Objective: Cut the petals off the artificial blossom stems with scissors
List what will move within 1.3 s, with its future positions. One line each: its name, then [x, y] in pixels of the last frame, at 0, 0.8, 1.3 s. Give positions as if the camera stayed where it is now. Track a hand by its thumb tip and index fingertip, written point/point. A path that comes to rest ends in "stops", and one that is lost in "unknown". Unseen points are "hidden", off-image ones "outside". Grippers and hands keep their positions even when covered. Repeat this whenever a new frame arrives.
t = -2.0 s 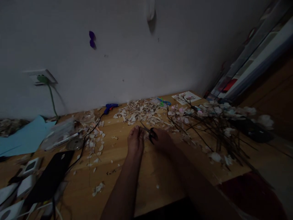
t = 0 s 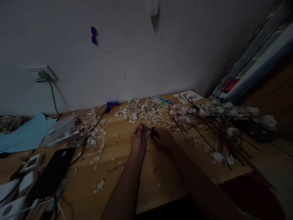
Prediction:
black-handled scissors: [151, 131] [152, 131] [155, 126]
small pale blossom piece: [141, 126] [141, 126] [135, 126]
left hand: [143, 126]/[141, 126] [142, 125]/[141, 126] [137, 126]/[136, 125]

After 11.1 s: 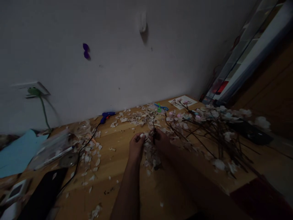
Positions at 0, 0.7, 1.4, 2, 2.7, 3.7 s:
black-handled scissors: [154, 133] [147, 141] [149, 138] stops
small pale blossom piece: [142, 135] [133, 133] [135, 133] [135, 132] [137, 133] [139, 133]
left hand: [145, 135]/[143, 134] [133, 133]/[131, 132] [138, 133]/[135, 131] [137, 133]/[135, 130] [139, 134]/[136, 131] [140, 134]/[137, 130]
right hand: [149, 136]/[151, 133] [147, 146]/[149, 143] [151, 142]/[150, 140] [151, 142]/[150, 139] [150, 143]/[150, 140] [148, 146]/[150, 140]

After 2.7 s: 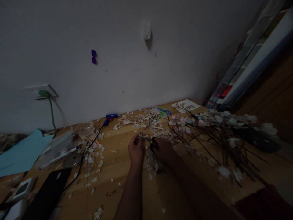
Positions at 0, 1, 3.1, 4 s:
left hand: [142, 137]/[139, 134] [143, 137]/[140, 133] [196, 181]/[197, 172] [184, 165]/[186, 158]

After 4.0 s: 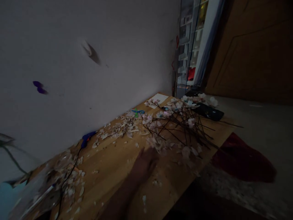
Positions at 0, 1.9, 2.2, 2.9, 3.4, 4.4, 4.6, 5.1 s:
pale blossom petal cluster: hidden hidden hidden [126, 147] [124, 148] [117, 148] [121, 146] [121, 149]
left hand: [156, 162]/[159, 154] [139, 151]/[143, 148] [131, 136]/[131, 133] [119, 149]/[123, 143] [122, 151]/[124, 142] [119, 150]/[121, 149] [123, 150]/[125, 149] [121, 149]/[124, 148]

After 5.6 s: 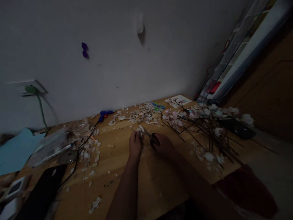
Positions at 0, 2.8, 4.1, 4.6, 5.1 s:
black-handled scissors: [151, 137] [157, 132] [161, 131] [157, 134] [160, 132]
pale blossom petal cluster: [140, 130] [144, 137] [145, 137] [149, 136] [147, 138]
left hand: [140, 131]/[142, 134] [146, 135]/[143, 134] [149, 138]/[146, 138] [151, 139]/[152, 140] [149, 138]/[147, 139]
right hand: [150, 142]/[152, 140] [150, 139]/[152, 133] [154, 134]/[154, 128] [151, 140]/[152, 133] [154, 136]/[152, 133]

